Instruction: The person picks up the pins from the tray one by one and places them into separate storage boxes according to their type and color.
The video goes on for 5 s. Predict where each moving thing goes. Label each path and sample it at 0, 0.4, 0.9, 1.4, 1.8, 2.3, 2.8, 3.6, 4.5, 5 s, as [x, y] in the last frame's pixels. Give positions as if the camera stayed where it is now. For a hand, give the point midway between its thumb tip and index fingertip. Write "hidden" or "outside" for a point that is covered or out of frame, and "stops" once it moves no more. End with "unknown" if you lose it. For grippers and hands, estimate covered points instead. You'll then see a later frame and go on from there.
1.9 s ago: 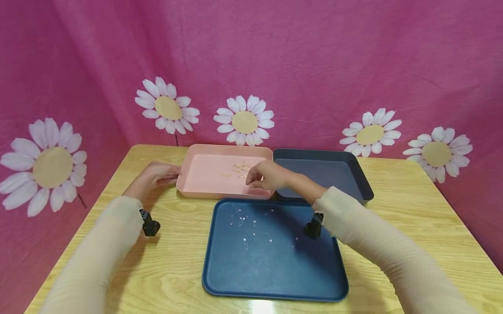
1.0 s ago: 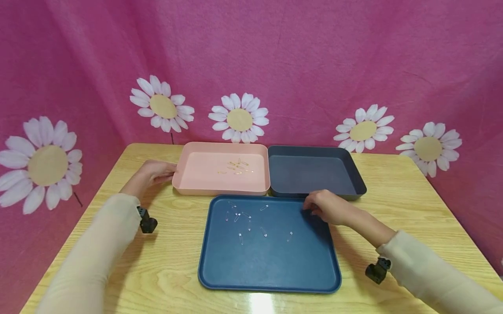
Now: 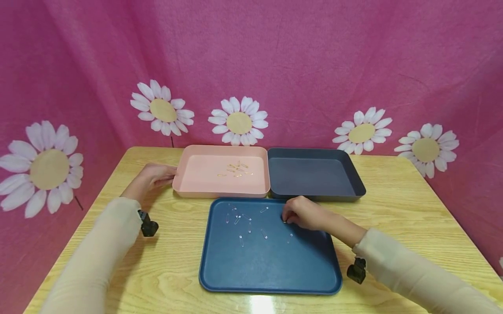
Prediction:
gold safety pin: [285, 222] [285, 221] [284, 222] [284, 221] [275, 221] [267, 210] [263, 206] [255, 180] [230, 155] [221, 164]
right hand: [288, 217] [288, 217] [291, 218] [290, 216] [281, 219] [273, 209] [269, 204] [262, 180] [235, 160] [230, 158]

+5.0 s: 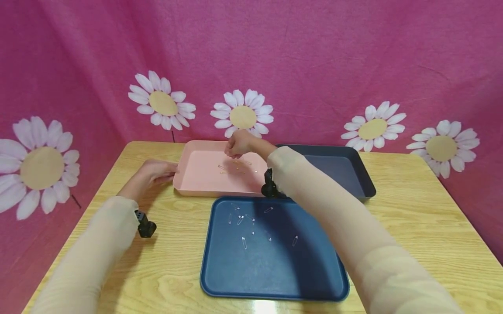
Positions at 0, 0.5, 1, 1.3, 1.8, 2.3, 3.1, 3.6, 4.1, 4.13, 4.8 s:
pink storage box: [223, 168] [223, 168] [223, 168] [223, 168] [223, 168] [223, 168] [208, 167] stops
dark gray storage box: [323, 171] [323, 171] [323, 171] [323, 171] [323, 171] [322, 172] [303, 169] stops
silver safety pin: [244, 243] [244, 243] [244, 243] [244, 243] [244, 243] [244, 243] [244, 243] [245, 243] [247, 243] [247, 243] [260, 212]
left hand: [186, 167] [186, 167] [184, 168] [185, 167] [181, 169] [204, 175] [248, 229] [251, 236] [249, 238] [249, 238] [260, 210]
right hand: [233, 155] [261, 161] [308, 168] [345, 167] [367, 176] [369, 177] [350, 174] stops

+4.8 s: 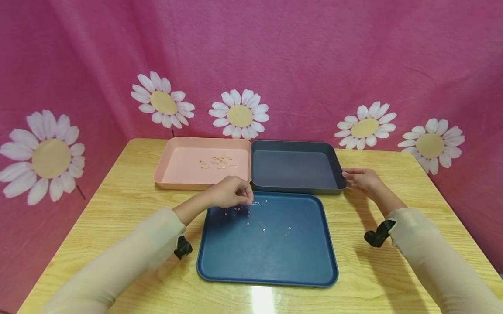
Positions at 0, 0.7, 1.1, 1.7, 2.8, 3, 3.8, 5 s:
silver safety pin: [255, 203] [271, 174] [281, 159] hidden [286, 155] stops
silver safety pin: [262, 227] [262, 227] [262, 227] [262, 227] [262, 227] [262, 227] [263, 228] [267, 215]
left hand: [255, 201] [270, 174] [280, 159] [290, 149] [287, 184] [280, 199] [265, 222] [268, 210]

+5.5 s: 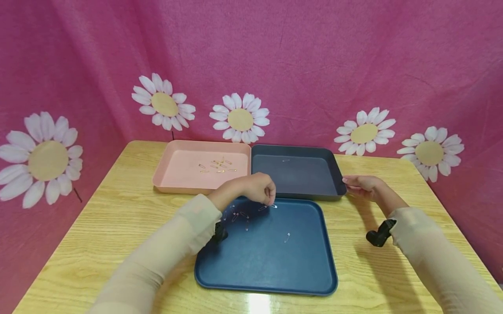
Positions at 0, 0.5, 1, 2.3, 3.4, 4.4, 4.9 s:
silver safety pin: [274, 206] [283, 188] [288, 172] hidden [269, 162] stops
silver safety pin: [245, 229] [245, 229] [245, 229] [245, 229] [245, 229] [250, 231] [258, 239]
left hand: [273, 202] [280, 185] [285, 170] [273, 173] [252, 221] [250, 225] [258, 235]

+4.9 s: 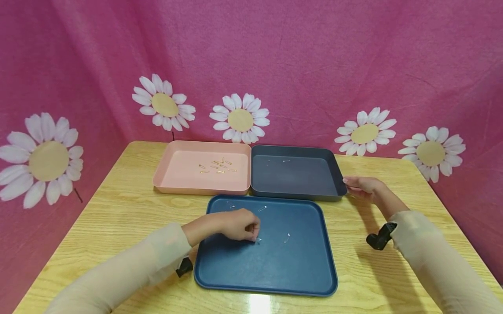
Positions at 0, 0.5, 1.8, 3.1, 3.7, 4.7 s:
silver safety pin: [258, 239] [273, 212] [276, 164] stops
silver safety pin: hidden [226, 216] [226, 216] [226, 216] [225, 220] [243, 211]
left hand: [258, 235] [272, 211] [274, 163] [231, 213] [227, 218] [245, 209]

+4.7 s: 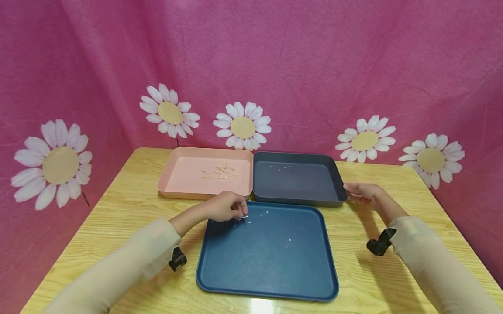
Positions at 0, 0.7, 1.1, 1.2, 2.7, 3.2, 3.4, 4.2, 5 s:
silver safety pin: [244, 215] [268, 194] [281, 177] [286, 174] [292, 180] stops
silver safety pin: [237, 223] [237, 223] [237, 223] [237, 223] [237, 223] [237, 223] [238, 223] [245, 217] [257, 202]
left hand: [247, 213] [269, 192] [281, 176] [286, 173] [255, 206] [240, 220] [238, 219] [245, 217] [256, 203]

